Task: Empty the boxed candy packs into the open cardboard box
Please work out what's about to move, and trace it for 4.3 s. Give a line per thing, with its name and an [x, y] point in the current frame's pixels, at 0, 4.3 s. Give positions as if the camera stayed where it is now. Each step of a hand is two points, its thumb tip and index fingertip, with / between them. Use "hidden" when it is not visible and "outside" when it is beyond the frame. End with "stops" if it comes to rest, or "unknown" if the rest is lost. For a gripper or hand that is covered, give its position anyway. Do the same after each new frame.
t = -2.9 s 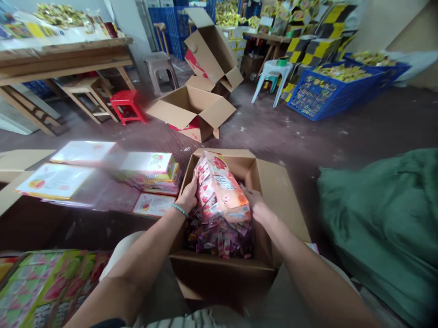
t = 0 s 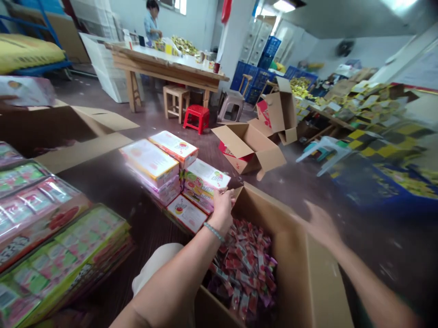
green candy box: [58, 260] [280, 234]
left hand: [234, 190]/[229, 189] [262, 205]/[267, 218]
right hand: [273, 205]/[282, 191] [313, 250]/[300, 248]

